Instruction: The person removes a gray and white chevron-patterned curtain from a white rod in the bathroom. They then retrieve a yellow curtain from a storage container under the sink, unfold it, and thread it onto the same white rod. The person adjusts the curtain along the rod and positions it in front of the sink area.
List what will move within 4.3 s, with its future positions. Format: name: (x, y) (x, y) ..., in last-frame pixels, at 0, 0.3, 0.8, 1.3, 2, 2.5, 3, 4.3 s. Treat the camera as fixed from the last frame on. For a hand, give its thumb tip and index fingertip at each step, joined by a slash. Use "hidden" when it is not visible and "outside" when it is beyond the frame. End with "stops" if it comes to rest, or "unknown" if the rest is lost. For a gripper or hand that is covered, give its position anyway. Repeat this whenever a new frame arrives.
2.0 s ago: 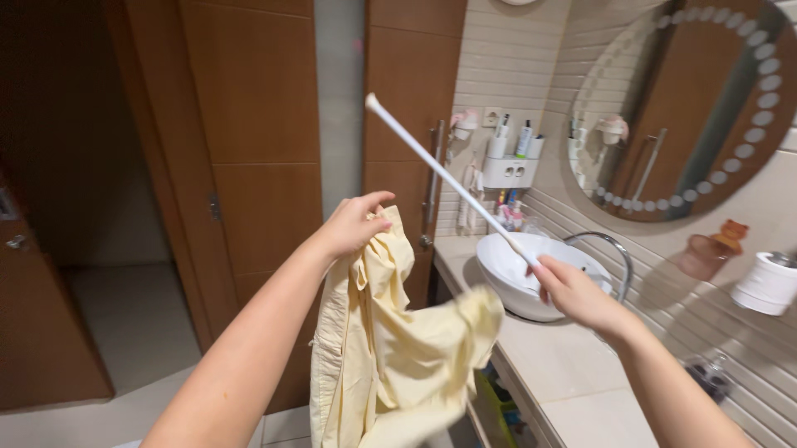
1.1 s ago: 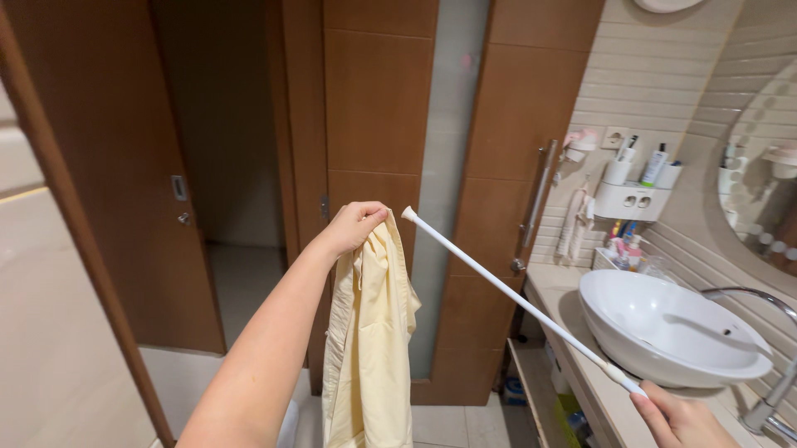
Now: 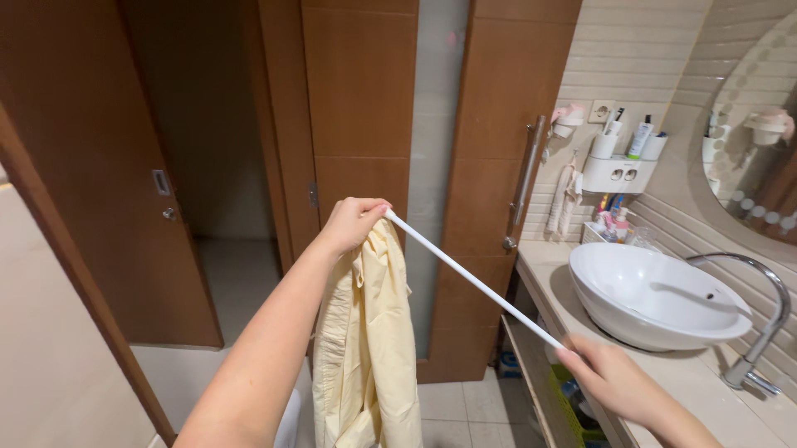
pale yellow curtain: (367, 342) (401, 349) (404, 334) (390, 339) (396, 345) (404, 345) (423, 356) (429, 368)
white tension rod: (554, 343) (493, 282) (506, 293) (500, 298) (494, 300) (497, 299) (538, 312) (537, 337)
left hand: (386, 209)/(389, 208) (417, 213)/(422, 209) (406, 210)/(413, 206) (406, 216)/(411, 210) (410, 221)/(412, 217) (415, 219)/(415, 218) (450, 236)/(449, 238) (466, 257)/(446, 247)
right hand: (561, 352)/(568, 360) (503, 296)/(492, 282) (514, 309)/(508, 283) (508, 314)/(498, 289) (505, 318)/(493, 293) (508, 316)/(499, 294) (480, 251)/(478, 257) (468, 245)/(469, 253)

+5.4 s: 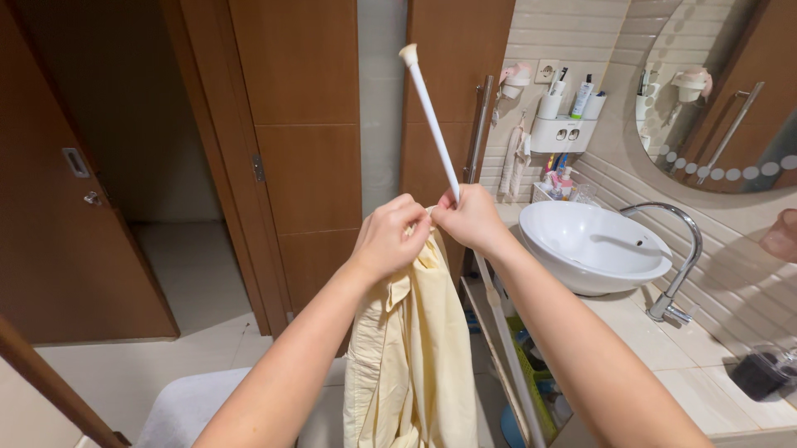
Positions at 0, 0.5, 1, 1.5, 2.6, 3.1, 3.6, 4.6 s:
pale yellow curtain: (411, 346) (379, 324) (351, 320) (364, 328) (363, 271) (406, 222) (406, 219) (450, 207)
white tension rod: (493, 296) (486, 243) (474, 262) (478, 250) (503, 133) (528, 73) (538, 97) (586, 53)
left hand: (425, 219)/(421, 223) (368, 193)/(366, 198) (378, 197)/(377, 199) (387, 204)/(388, 202) (417, 41)/(417, 54) outside/(429, 13) (451, 24)/(450, 40) (447, 135)/(447, 138)
right hand: (433, 212)/(443, 216) (488, 247)/(495, 258) (477, 265)/(489, 280) (480, 259)/(493, 266) (503, 140)/(517, 155) (529, 80)/(545, 99) (539, 103)/(549, 126) (591, 62)/(595, 88)

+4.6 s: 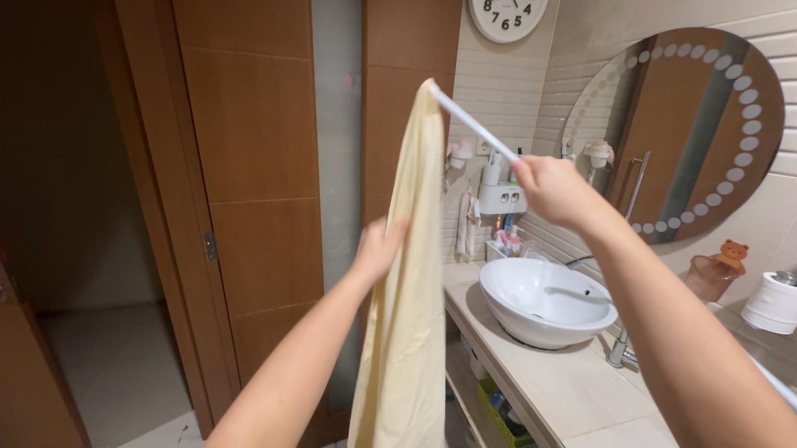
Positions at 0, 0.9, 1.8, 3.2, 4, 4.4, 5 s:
pale yellow curtain: (408, 292) (396, 385) (394, 383) (407, 373) (520, 344) (569, 336) (448, 346)
white tension rod: (511, 157) (484, 215) (531, 370) (625, 313) (618, 280) (795, 257) (585, 300)
left hand: (400, 223)/(401, 225) (351, 342)/(350, 338) (412, 264)/(413, 261) (213, 328)/(222, 305) (502, 327)/(499, 319) (454, 356)/(455, 354) (495, 228)/(487, 212)
right hand: (516, 164)/(522, 183) (489, 243)/(504, 246) (433, 266)/(437, 266) (571, 220)/(579, 232) (551, 153)/(556, 164) (701, 113)/(699, 126) (516, 200)/(527, 204)

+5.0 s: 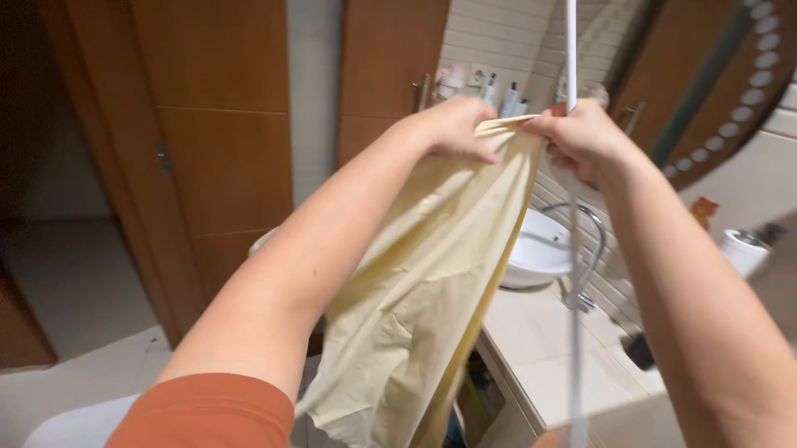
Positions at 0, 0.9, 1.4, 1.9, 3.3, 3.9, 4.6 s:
pale yellow curtain: (430, 274) (414, 272) (387, 261) (453, 193) (511, 206) (500, 211) (465, 167)
white tension rod: (574, 236) (627, 175) (532, 225) (571, 200) (439, 263) (433, 280) (555, 195)
left hand: (493, 155)/(486, 137) (262, 238)/(255, 228) (403, 98)/(408, 80) (342, 140)/(349, 138) (513, 334)/(536, 315) (423, 225)/(450, 212) (281, 77)/(303, 98)
right hand: (520, 124)/(531, 130) (556, 130)/(568, 135) (450, 124)/(459, 113) (536, 77)/(539, 84) (584, 44)/(587, 47) (609, 50)/(592, 46) (585, 88)/(585, 94)

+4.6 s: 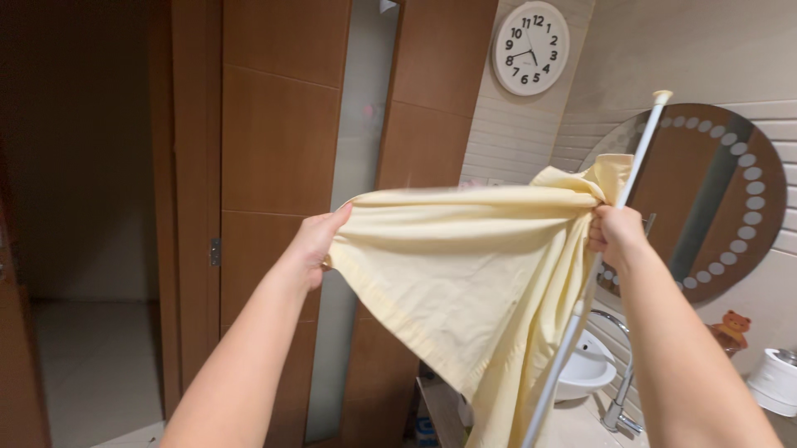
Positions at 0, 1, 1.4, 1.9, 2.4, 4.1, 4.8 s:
pale yellow curtain: (498, 274) (451, 313) (445, 307) (424, 326) (383, 327) outside outside
white tension rod: (583, 299) (544, 298) (519, 293) (487, 287) (461, 287) (67, 308) outside
left hand: (351, 205)/(364, 219) (271, 229)/(284, 240) (275, 258)/(272, 256) (252, 265)/(243, 266) (225, 255)/(229, 249) unknown
right hand: (595, 208)/(595, 212) (558, 206)/(558, 208) (546, 207)/(548, 209) (498, 212)/(498, 210) (458, 223)/(457, 224) outside outside

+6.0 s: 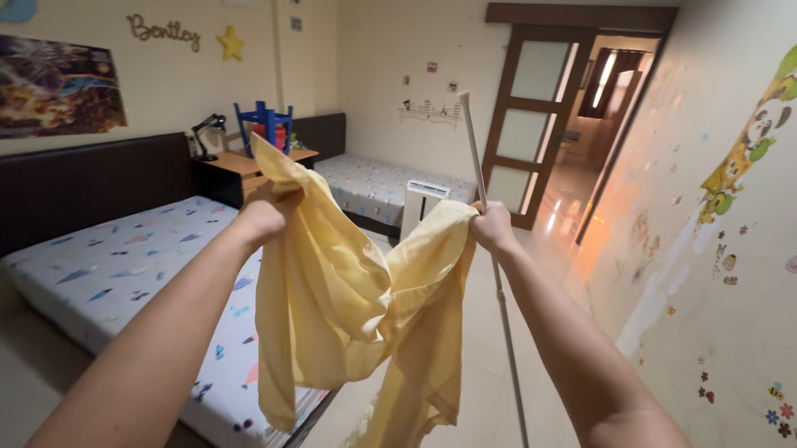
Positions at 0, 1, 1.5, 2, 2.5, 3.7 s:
pale yellow curtain: (380, 305) (371, 323) (394, 262) (487, 315) (610, 243) (763, 337)
white tension rod: (501, 294) (528, 300) (575, 228) (580, 317) (640, 408) outside
left hand: (306, 195)/(305, 187) (235, 136)/(235, 135) (259, 152)/(263, 149) (520, 218)/(532, 212) (585, 153)/(586, 147) outside
right hand: (469, 211)/(467, 214) (488, 217)/(494, 230) (567, 252)/(561, 250) (547, 223)/(547, 213) (653, 302)/(643, 309) outside

